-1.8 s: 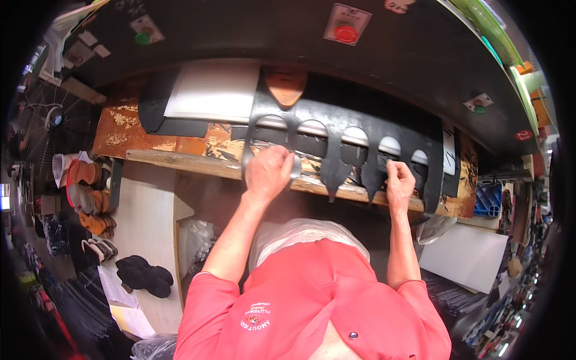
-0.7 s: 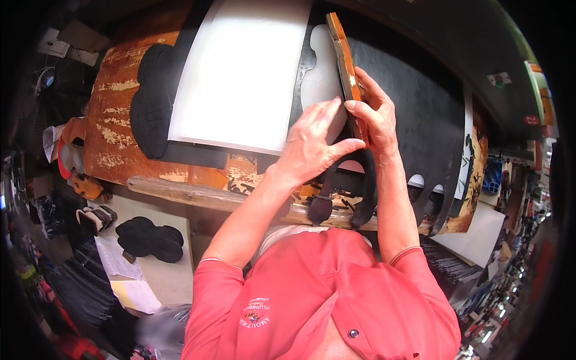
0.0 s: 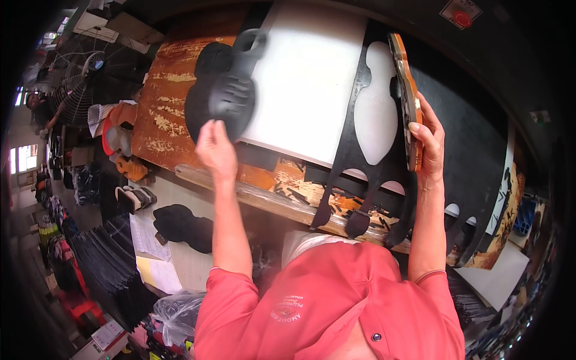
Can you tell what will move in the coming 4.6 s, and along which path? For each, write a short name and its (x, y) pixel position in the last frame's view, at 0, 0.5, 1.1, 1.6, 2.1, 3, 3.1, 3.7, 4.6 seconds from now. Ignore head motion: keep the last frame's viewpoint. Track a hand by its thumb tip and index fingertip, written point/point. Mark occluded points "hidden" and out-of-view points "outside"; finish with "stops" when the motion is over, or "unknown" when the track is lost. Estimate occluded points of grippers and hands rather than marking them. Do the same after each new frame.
orange wooden cutting die: (408, 101) (428, 123) (418, 118) (419, 131) hidden hidden hidden (420, 128) (445, 122)
large black sheet with cutouts: (445, 153) (445, 153) (445, 153) (445, 153) (445, 153) (427, 196) (427, 193) (424, 172) (424, 172)
worn wooden sliding table: (301, 184) (301, 184) (301, 184) (375, 219) (395, 227) (400, 247) (400, 247) (393, 232) (411, 216)
black slotted cutout piece: (233, 92) (208, 92) stops
left hand: (217, 121)/(214, 118) (367, 158)/(364, 127) (362, 159)/(362, 132) (355, 211)/(354, 212) (354, 195)/(350, 196) (383, 213)/(385, 208) (383, 214)/(385, 209) (396, 209)/(397, 203) (425, 161)/(416, 155)
right hand: (413, 124)/(411, 91) (411, 145)/(428, 113) (407, 140)/(428, 118) (425, 161)/(438, 149) (515, 208)/(509, 205) (445, 216)/(446, 219) (444, 218)/(444, 222) (432, 174)/(450, 154) (444, 151)/(445, 119)

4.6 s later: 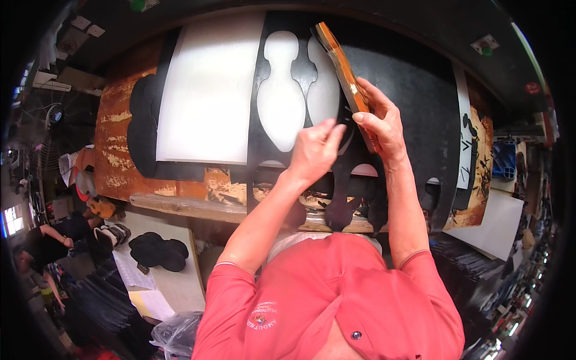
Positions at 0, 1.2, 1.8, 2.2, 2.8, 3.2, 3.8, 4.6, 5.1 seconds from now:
orange wooden cutting die: (348, 85) (375, 98) (372, 108) (367, 124) (367, 124) (367, 124) (367, 124) (390, 157) (396, 158)
large black sheet with cutouts: (396, 99) (396, 99) (396, 99) (396, 99) (362, 158) (361, 156) (345, 193) stops
worn wooden sliding table: (292, 193) (292, 193) (335, 206) (351, 204) (352, 202) (346, 196) (318, 245) stops
black slotted cutout piece: (345, 112) (138, 126) stops
black slotted cutout piece: hidden hidden hidden hidden hidden hidden hidden (382, 137) (303, 123)
left hand: (343, 133)/(334, 130) (255, 127)/(241, 106) (317, 204)/(318, 205) (309, 188)/(308, 190) (352, 198)/(348, 195) (351, 198)/(345, 197) (341, 245)/(345, 236) (390, 213)/(381, 176) (292, 183)/(292, 167)
right hand: (356, 115)/(356, 84) (364, 135)/(374, 102) (374, 132)/(391, 114) (492, 131)/(490, 130) (405, 183)/(408, 183) (405, 186)/(408, 185) (380, 209)/(397, 187) (392, 189)/(394, 153) (406, 182)/(402, 149)

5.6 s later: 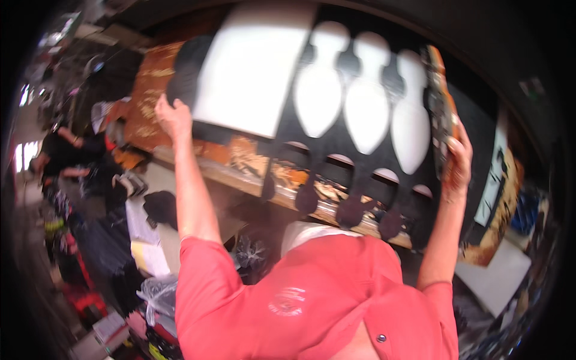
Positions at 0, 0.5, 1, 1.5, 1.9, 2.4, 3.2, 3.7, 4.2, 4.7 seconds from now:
orange wooden cutting die: (441, 108) (456, 126) (449, 125) (442, 156) (442, 156) (442, 156) (442, 156) (404, 117) (423, 129) (469, 167)
large black sheet with cutouts: (387, 148) (387, 148) (387, 148) (387, 148) (387, 148) (409, 179) (390, 167) (360, 163) stops
worn wooden sliding table: (301, 180) (301, 180) (301, 180) (358, 199) (391, 188) (399, 190) (354, 193) (327, 196) stops
black slotted cutout piece: (186, 76) (174, 90) stops
black slotted cutout piece: hidden hidden hidden hidden hidden hidden hidden hidden (417, 125) (338, 98)
left hand: (176, 99)/(163, 95) (318, 111)/(311, 88) (320, 121)/(322, 101) (363, 201)/(362, 203) (362, 184)/(360, 183) (388, 196)/(389, 188) (367, 211)/(368, 201) (378, 122)/(384, 107) (413, 172)/(411, 138) (316, 112)/(317, 115)
right hand: (450, 138)/(447, 111) (437, 154)/(456, 130) (429, 153)/(445, 130) (469, 148)/(470, 147) (490, 203)/(484, 210) (437, 209)/(438, 212) (430, 207)/(429, 210) (383, 148)/(408, 121) (418, 149)/(426, 122) (474, 192)/(474, 152)

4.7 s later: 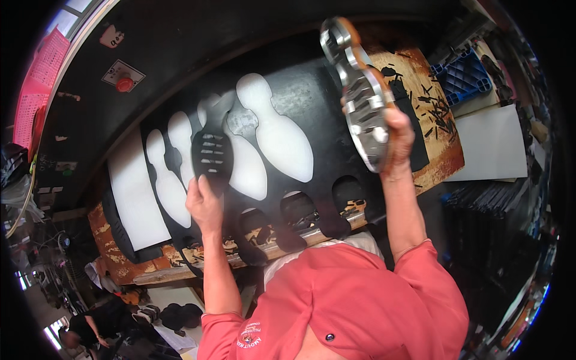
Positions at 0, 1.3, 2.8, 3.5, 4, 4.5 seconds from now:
orange wooden cutting die: (362, 97) (349, 99) (327, 103) (311, 98) (304, 96) (311, 110)
large black sheet with cutouts: (275, 175) (275, 175) (275, 175) (269, 180) (261, 176) (253, 181)
black slotted cutout piece: (212, 148) (210, 156) (118, 229) stops
left hand: (202, 176)/(208, 176) (202, 181)/(207, 180) (149, 203)/(137, 198) (281, 153)/(255, 129) (282, 154)/(255, 130) (275, 222)/(280, 222)
right hand: (389, 116)/(362, 76) (368, 93)/(385, 79) (333, 150)/(334, 111) (318, 136)/(312, 98) (315, 135)/(307, 101) (327, 154)/(335, 117)

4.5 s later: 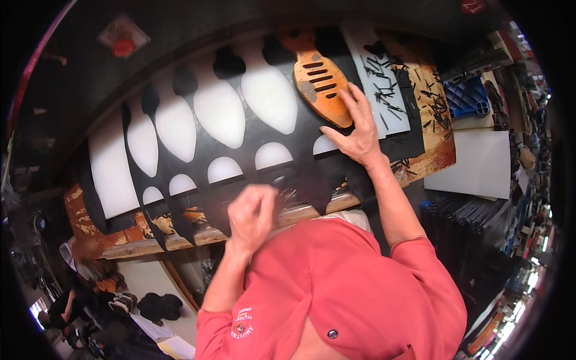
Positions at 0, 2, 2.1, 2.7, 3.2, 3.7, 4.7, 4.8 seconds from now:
orange wooden cutting die: (319, 79) (323, 83) (323, 83) (323, 69) (331, 68) (337, 67) (319, 71) (318, 66)
worn wooden sliding table: (270, 202) (270, 178) (270, 182) (264, 206) stops
black slotted cutout piece: hidden hidden hidden (319, 90) (308, 86) (302, 82) (88, 177) (89, 191)
left hand: (266, 191)/(272, 192) (297, 196)/(290, 199) (297, 193)/(289, 196) (307, 141)/(302, 121) (315, 105)/(292, 86) (299, 87)/(297, 99) (87, 188)/(81, 191) (92, 170)/(85, 172)
right hand: (328, 127)/(342, 90) (366, 130)/(375, 114) (355, 125)/(367, 104) (333, 102)/(330, 66) (345, 83)/(334, 62) (359, 78)/(336, 62) (330, 109)/(329, 76) (330, 109)/(329, 77)

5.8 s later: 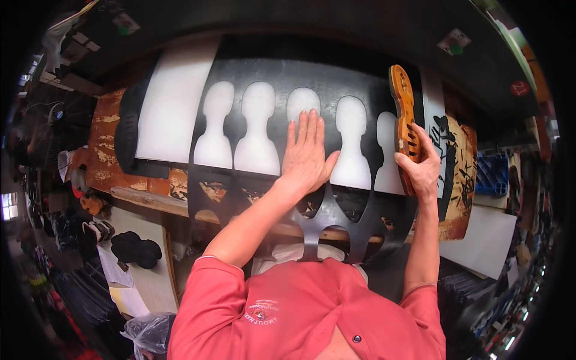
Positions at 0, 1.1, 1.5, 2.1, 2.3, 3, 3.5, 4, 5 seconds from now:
orange wooden cutting die: (406, 126) (387, 133) (379, 143) (244, 91) (251, 99) (251, 106) stops
large black sheet with cutouts: (311, 153) (307, 134) (291, 128) (308, 136) (308, 136) (308, 136) (308, 136) (331, 174) (344, 212)
worn wooden sliding table: (288, 207) (288, 207) (288, 207) (288, 207) (288, 207) (283, 191) (303, 154) (308, 135) (297, 170)
left hand: (334, 153)/(319, 118) (248, 116)/(226, 94) (231, 122)/(217, 98) (232, 123)/(218, 98) (232, 121)/(218, 98) (252, 204)/(248, 204) (242, 174)/(237, 180) (233, 161)/(226, 169) (247, 228)/(241, 226)
right hand: (398, 155)/(410, 126) (380, 172)/(389, 143) (372, 189)/(386, 155) (252, 132)/(249, 99) (262, 122)/(271, 91) (290, 144)/(297, 124) (470, 136)/(461, 136) (364, 181)/(368, 185) (332, 221)/(339, 215)

